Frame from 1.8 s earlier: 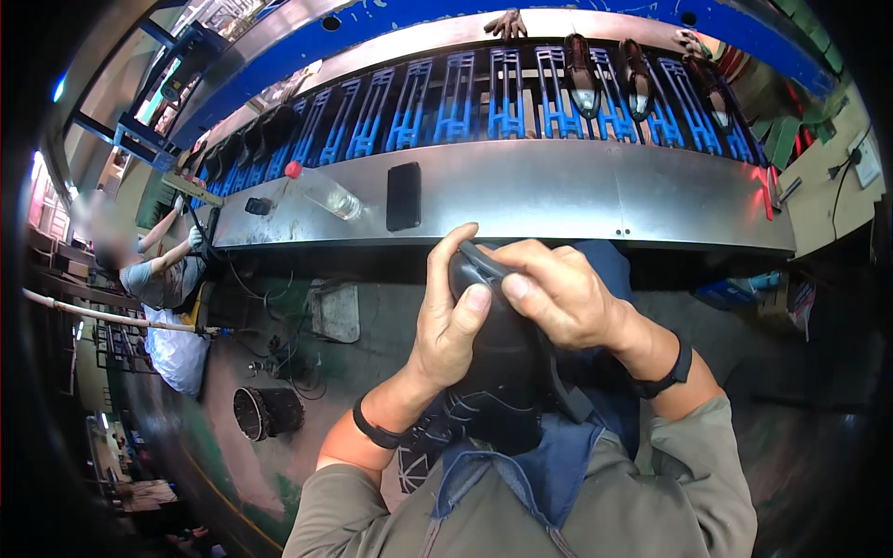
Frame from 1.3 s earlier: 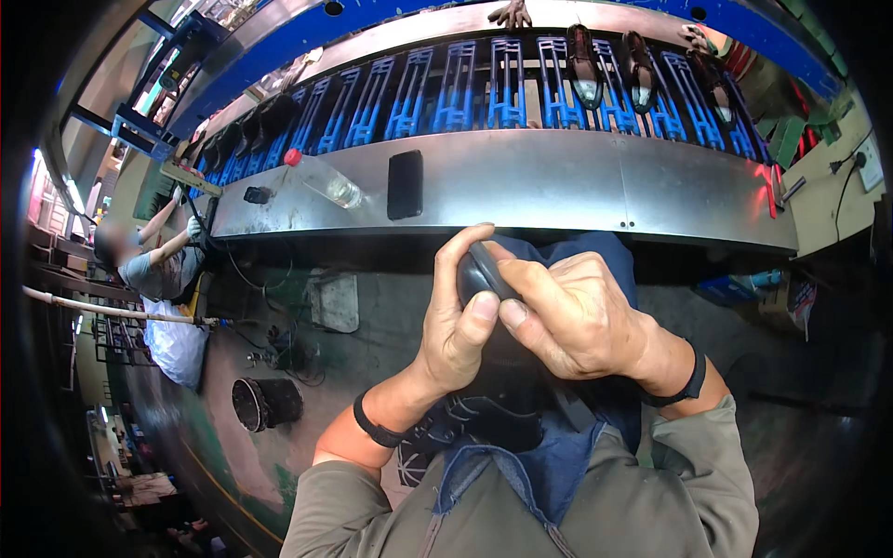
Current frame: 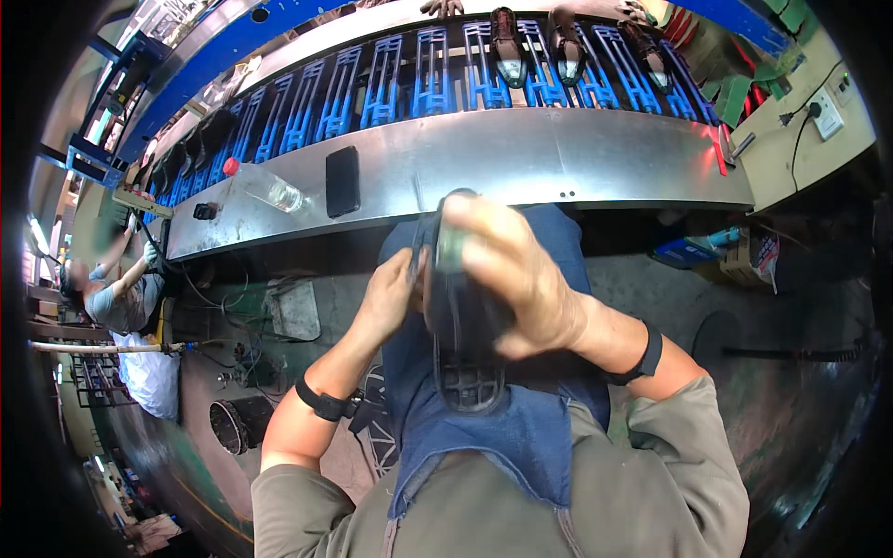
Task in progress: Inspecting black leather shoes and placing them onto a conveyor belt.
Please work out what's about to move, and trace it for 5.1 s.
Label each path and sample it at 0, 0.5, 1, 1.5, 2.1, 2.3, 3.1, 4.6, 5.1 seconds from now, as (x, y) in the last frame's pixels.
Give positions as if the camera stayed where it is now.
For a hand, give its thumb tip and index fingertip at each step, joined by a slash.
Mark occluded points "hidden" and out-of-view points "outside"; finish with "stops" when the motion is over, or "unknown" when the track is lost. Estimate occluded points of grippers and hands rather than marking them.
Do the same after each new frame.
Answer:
black leather shoe with sole: (460, 300) (486, 264) (480, 237) (488, 246) (501, 289) (506, 297) (483, 279) (540, 289) (554, 271)
left hand: (420, 254)/(431, 248) (484, 281)/(464, 235) (481, 234)/(467, 214) (479, 252)/(477, 221) (449, 266)/(491, 236) (505, 351)/(484, 276) (483, 277)/(445, 232) (499, 327)/(481, 273) (538, 305)/(531, 249)
right hand: (463, 326)/(451, 251) (476, 237)/(485, 191) (488, 237)/(495, 207) (499, 225)/(485, 195) (511, 269)/(498, 261) (503, 289)/(500, 268) (479, 254)/(485, 186) (604, 236)/(579, 241) (609, 227)/(581, 232)

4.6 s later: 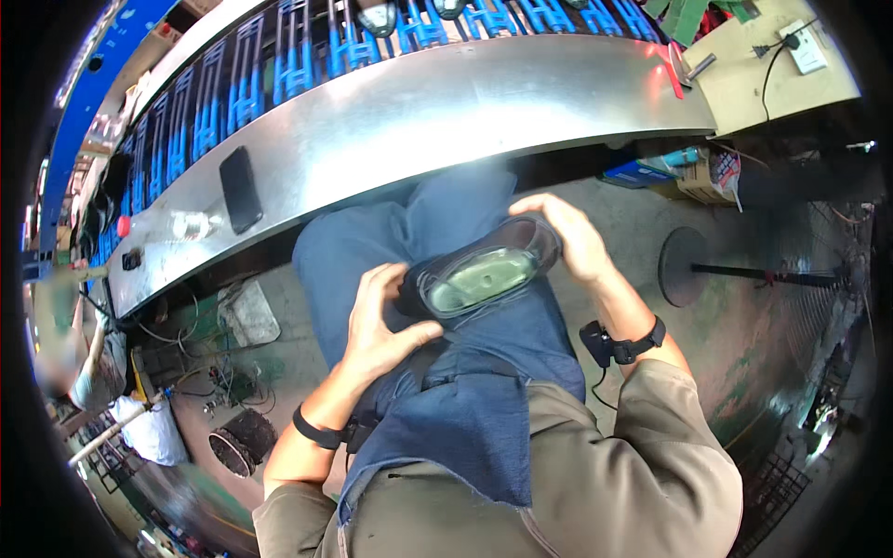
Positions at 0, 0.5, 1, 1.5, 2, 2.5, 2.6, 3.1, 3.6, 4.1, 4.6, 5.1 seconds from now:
black leather shoe with sole: (477, 272) (491, 249) (273, 97) (252, 69) (245, 79) stops
black leather lace-up shoe: (375, 14) (375, 14) (375, 14) (387, 1) (442, 89) (443, 93) (443, 93) (450, 91) (504, 105) (544, 276) (499, 304) (480, 357)
black rubber sole: hidden hidden hidden hidden hidden hidden hidden hidden (380, 252) (390, 272) (379, 327) (398, 326)
left hand: (438, 329)/(404, 270) (478, 293)/(458, 230) (267, 50)/(257, 62) (292, 97)/(276, 65) unknown
right hand: (546, 204)/(515, 211) (552, 185)/(518, 194) (439, 55)/(445, 50) (391, 20)/outside (532, 116)/(531, 101) unknown

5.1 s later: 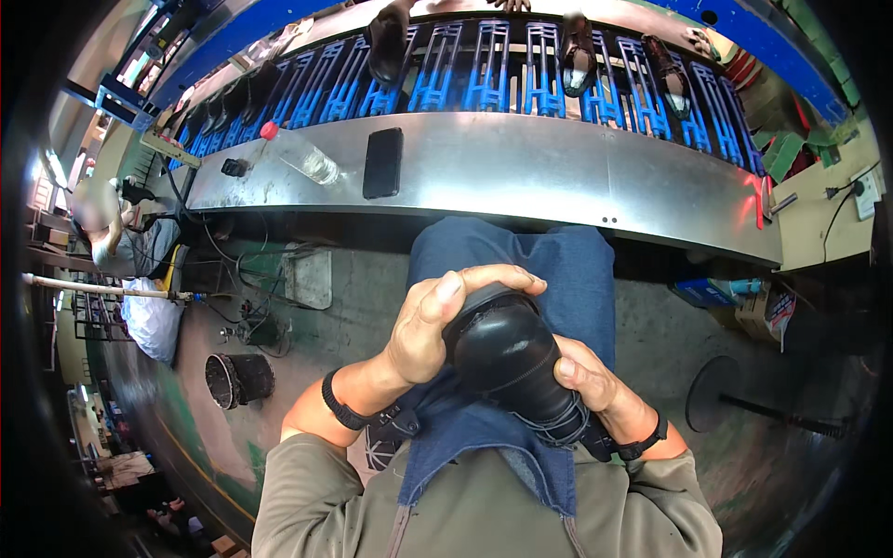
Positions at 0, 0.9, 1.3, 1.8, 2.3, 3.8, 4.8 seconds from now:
black leather lace-up shoe: (513, 363) (516, 371) (518, 365) (541, 347) (579, 341) (478, 333) (481, 343)
black rubber sole: (474, 300) (482, 311) (483, 310) (508, 279) (563, 269) (524, 351) (521, 320)
left hand: (448, 274)/(527, 283) (451, 298)/(524, 298) (482, 345)/(487, 268) (538, 341)/(497, 249) (552, 321)/(546, 247) (468, 259)/(452, 195) (454, 260)/(501, 264)
right hand: (559, 365)/(501, 338) (559, 367)/(510, 348) (555, 367)/(511, 351) (580, 342)/(530, 336) (626, 300)/(559, 304) (479, 279)/(488, 224) (536, 384)/(537, 331)

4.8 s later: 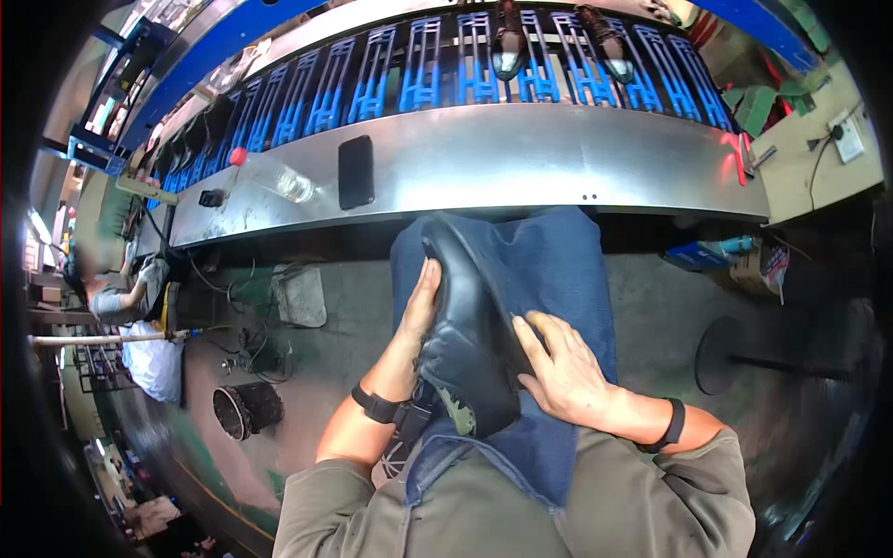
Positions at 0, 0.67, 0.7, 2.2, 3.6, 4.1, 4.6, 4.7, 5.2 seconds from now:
black leather lace-up shoe: (463, 335) (515, 253) (517, 249) (536, 267) (511, 265) (485, 265) (598, 281) (595, 269) (441, 89)
black rubber sole: (498, 307) (511, 302) (512, 298) (531, 310) (501, 190) (494, 231) (602, 262) (599, 252) (469, 109)
left hand: (424, 256)/(473, 254) (507, 271)/(497, 225) (510, 272)/(499, 228) (530, 338)/(510, 265) (511, 234)/(481, 201) (422, 230)/(460, 224) (558, 332)/(566, 268) (561, 324)/(565, 263) (442, 73)/(426, 76)
right hand: (522, 369)/(513, 315) (507, 251)/(514, 203) (507, 249)/(515, 203) (537, 244)/(522, 249) (511, 219)/(517, 192) (575, 282)/(567, 251) (639, 245)/(613, 252) (639, 242)/(613, 248) (524, 84)/(536, 78)

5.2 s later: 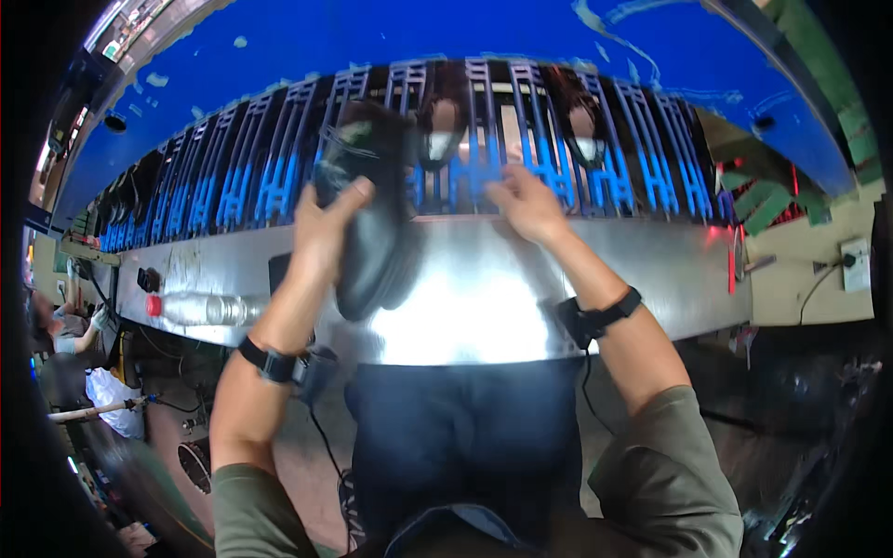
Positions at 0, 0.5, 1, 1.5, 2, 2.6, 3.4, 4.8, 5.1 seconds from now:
black leather lace-up shoe: (368, 206) (308, 146) (302, 148) (297, 151) (297, 151) (297, 151) (297, 151) hidden hidden
black leather lace-up shoe: (441, 123) (467, 128) (580, 298) (576, 252) (607, 301) (546, 497) outside outside outside
black rubber sole: hidden outside outside hidden (383, 445) (406, 452) outside (481, 549) (506, 530)
left hand: (368, 191)/(348, 179) (348, 197)/(326, 153) (687, 25)/outside unknown
right hand: (483, 188)/(499, 168) (492, 158)/(490, 130) (592, 336)/(619, 311) (587, 300)/(610, 275) (605, 301)/(627, 273) (575, 470)/(550, 451) (540, 557)/(489, 519) (549, 552)/(496, 522) (554, 546)/(502, 514)

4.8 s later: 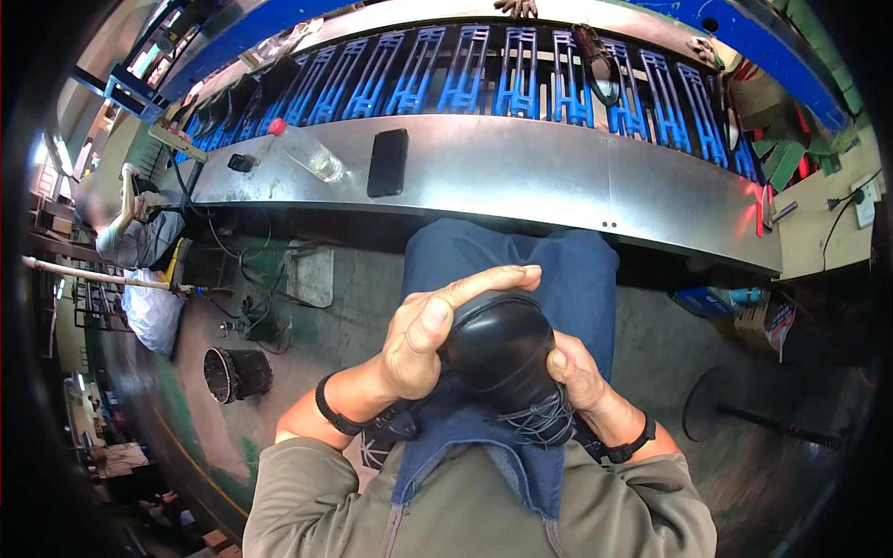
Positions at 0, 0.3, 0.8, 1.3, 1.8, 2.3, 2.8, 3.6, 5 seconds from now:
black leather lace-up shoe: (509, 365) (518, 356) (568, 328) (573, 333) (477, 301) (483, 330) (508, 343) (499, 343) (539, 224)
black rubber sole: (481, 299) (513, 280) (550, 264) (557, 269) (520, 256) (545, 351) (567, 367) (540, 326) (539, 250)
left hand: (437, 302)/(512, 268) (514, 351)/(498, 252) (563, 352)/(532, 236) (567, 347)/(555, 233) (472, 263)/(478, 224) (459, 268)/(506, 253) (516, 267)/(500, 205) (480, 268)/(527, 265) (540, 268)/(526, 236)
right hand: (552, 353)/(503, 332) (559, 346)/(511, 324) (599, 303)/(544, 304) (579, 304)/(547, 305) (506, 322)/(511, 294) (508, 281)/(525, 227) (536, 285)/(533, 233) (531, 368)/(549, 301) (563, 260)/(564, 229)

